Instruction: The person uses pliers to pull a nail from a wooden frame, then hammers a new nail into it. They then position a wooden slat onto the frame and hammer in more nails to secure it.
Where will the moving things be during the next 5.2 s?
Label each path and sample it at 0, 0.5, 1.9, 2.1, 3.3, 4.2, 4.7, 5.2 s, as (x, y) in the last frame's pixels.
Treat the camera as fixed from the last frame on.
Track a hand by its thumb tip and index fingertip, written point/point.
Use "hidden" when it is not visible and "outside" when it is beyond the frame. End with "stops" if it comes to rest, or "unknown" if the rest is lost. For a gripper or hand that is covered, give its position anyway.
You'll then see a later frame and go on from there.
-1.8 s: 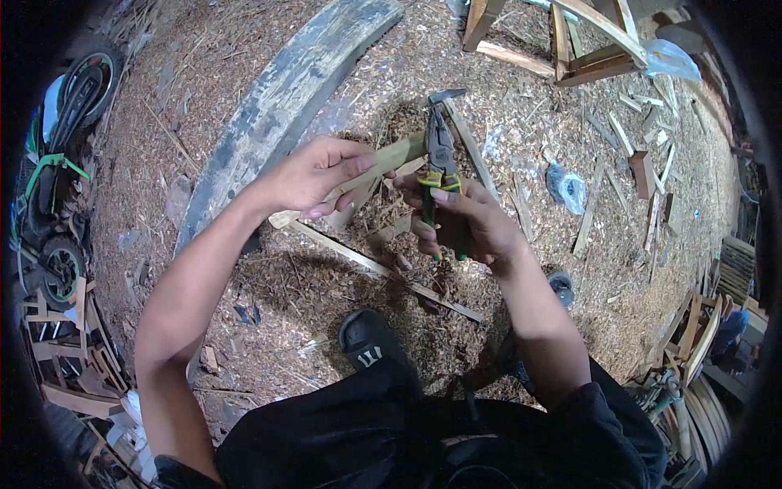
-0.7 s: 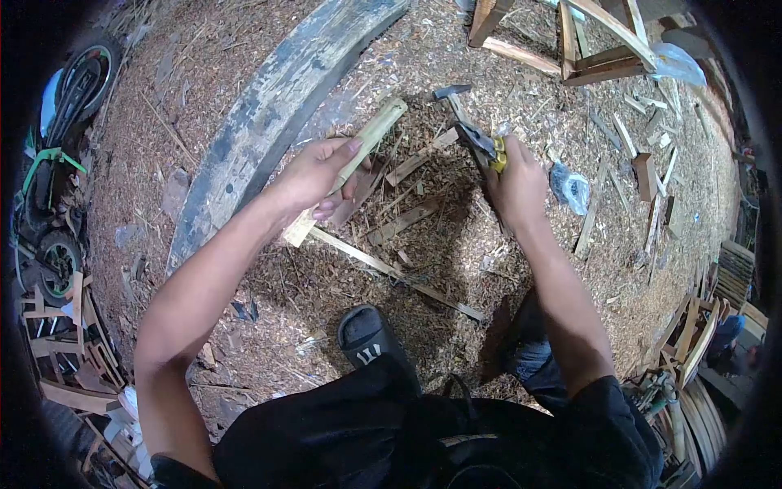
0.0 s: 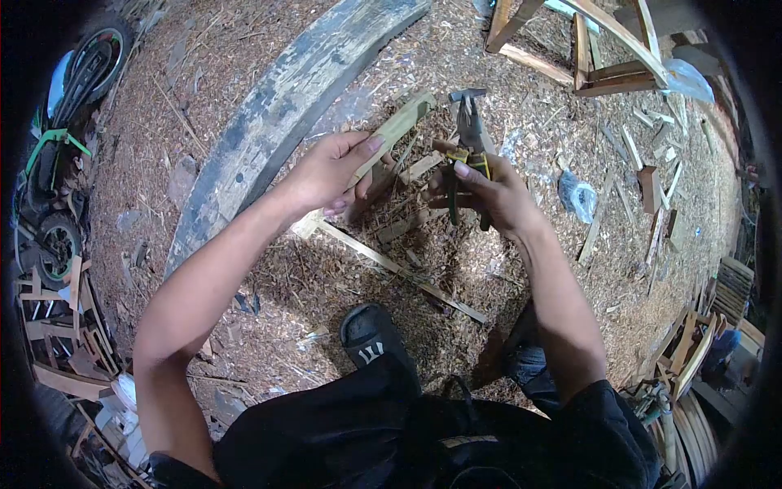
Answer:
pliers with yellow-green handles: (472, 153) (456, 145) (463, 155) (452, 142) (417, 64) (643, 235) stops
greenish bamboo slat: (370, 153) (373, 161) (369, 172) (358, 167) (272, 154) (364, 72) (519, 46) (650, 13)
left hand: (376, 140)/(387, 161) (384, 144)/(393, 170) (390, 150)/(391, 181) (380, 143)/(383, 174) (271, 123)/(292, 147) (360, 62)/(356, 66) (481, 27)/(481, 37) outside
right hand: (454, 163)/(443, 163) (466, 175)/(465, 116) (442, 180)/(448, 189) (430, 167)/(440, 179) (431, 71)/(426, 78) (652, 223)/(653, 214) (599, 95)/(583, 64) (689, 74)/(677, 63)

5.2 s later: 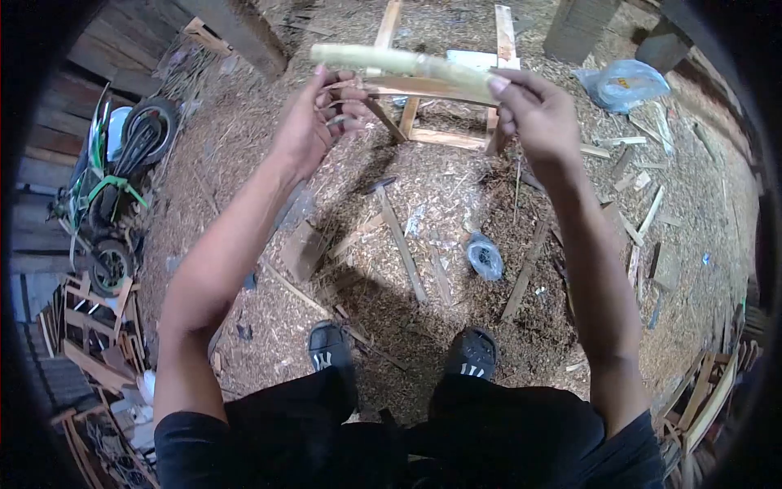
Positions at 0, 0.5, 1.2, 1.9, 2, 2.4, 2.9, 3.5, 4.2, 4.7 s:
greenish bamboo slat: (409, 64) (451, 76) (485, 187) (475, 170) (477, 171) (486, 172) (478, 162) (462, 168) (458, 170) (453, 167)
wooden stool frame: (442, 88) (448, 90) (482, 193) (476, 190) (477, 191) (474, 191) (466, 181) (455, 175) stops
left hand: (324, 69)/(356, 81) (365, 56)/(389, 65) (401, 148)/(412, 146) (391, 148)/(407, 149) (389, 151)/(400, 153) (395, 149)/(405, 150) (387, 133)/(404, 127) (371, 139)/(385, 130) stops
right hand: (493, 85)/(488, 81) (516, 70)/(516, 73) (576, 194)/(574, 193) (573, 190)/(567, 191) (566, 190)/(564, 192) (580, 188)/(574, 187) (565, 198)/(566, 187) (544, 197)/(544, 187) stops

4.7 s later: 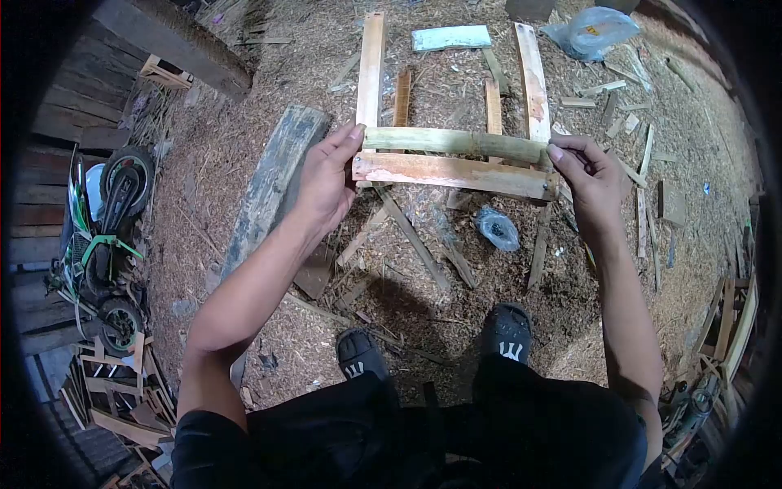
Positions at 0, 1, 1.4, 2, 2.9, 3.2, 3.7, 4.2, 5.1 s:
greenish bamboo slat: (455, 141) (462, 143) (462, 143) (462, 143) (460, 117) (463, 108) (487, 155) (478, 141) (479, 141)
wooden stool frame: (452, 153) (457, 154) (456, 154) (456, 154) (460, 133) (462, 126) (484, 168) (478, 158) (478, 157)
left hand: (359, 131)/(373, 120) (354, 134)/(368, 125) (354, 138)/(366, 126) (354, 136)/(368, 124) (362, 108)/(357, 74) (379, 97)/(377, 76) (399, 131)/(410, 114) (387, 125)/(396, 104) (387, 125)/(373, 76)
right hand: (553, 151)/(552, 141) (555, 153)/(549, 143) (555, 150)/(551, 141) (557, 147)/(552, 139) (546, 121)/(543, 106) (543, 112)/(534, 99) (574, 166)/(567, 150) (563, 146)/(554, 135) (559, 150)/(553, 136)

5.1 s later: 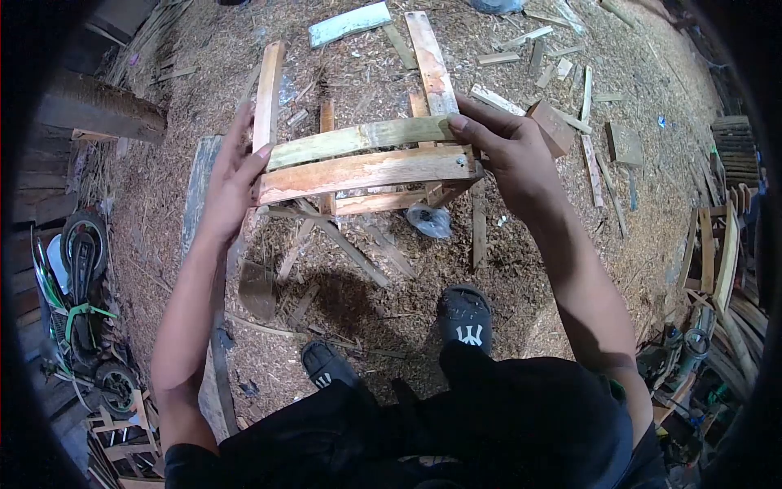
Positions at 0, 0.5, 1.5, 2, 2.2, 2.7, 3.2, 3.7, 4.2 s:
greenish bamboo slat: (360, 136) (371, 136) stops
left hand: (263, 148)/(244, 100) (385, 136)/(382, 126) (378, 137)/(367, 138) (383, 135)/(371, 136) (383, 137)/(369, 138) (383, 138)/(370, 139) (385, 138)/(369, 138) (381, 136)/(366, 140) (380, 138)/(363, 142)
right hand: (453, 121)/(452, 105) (450, 121)/(449, 106) (440, 233)/(433, 222) (439, 222)/(439, 216) (440, 224)/(440, 216) (437, 227)/(437, 218) (449, 217)/(451, 210) (471, 117)/(468, 104) (459, 121)/(455, 104)

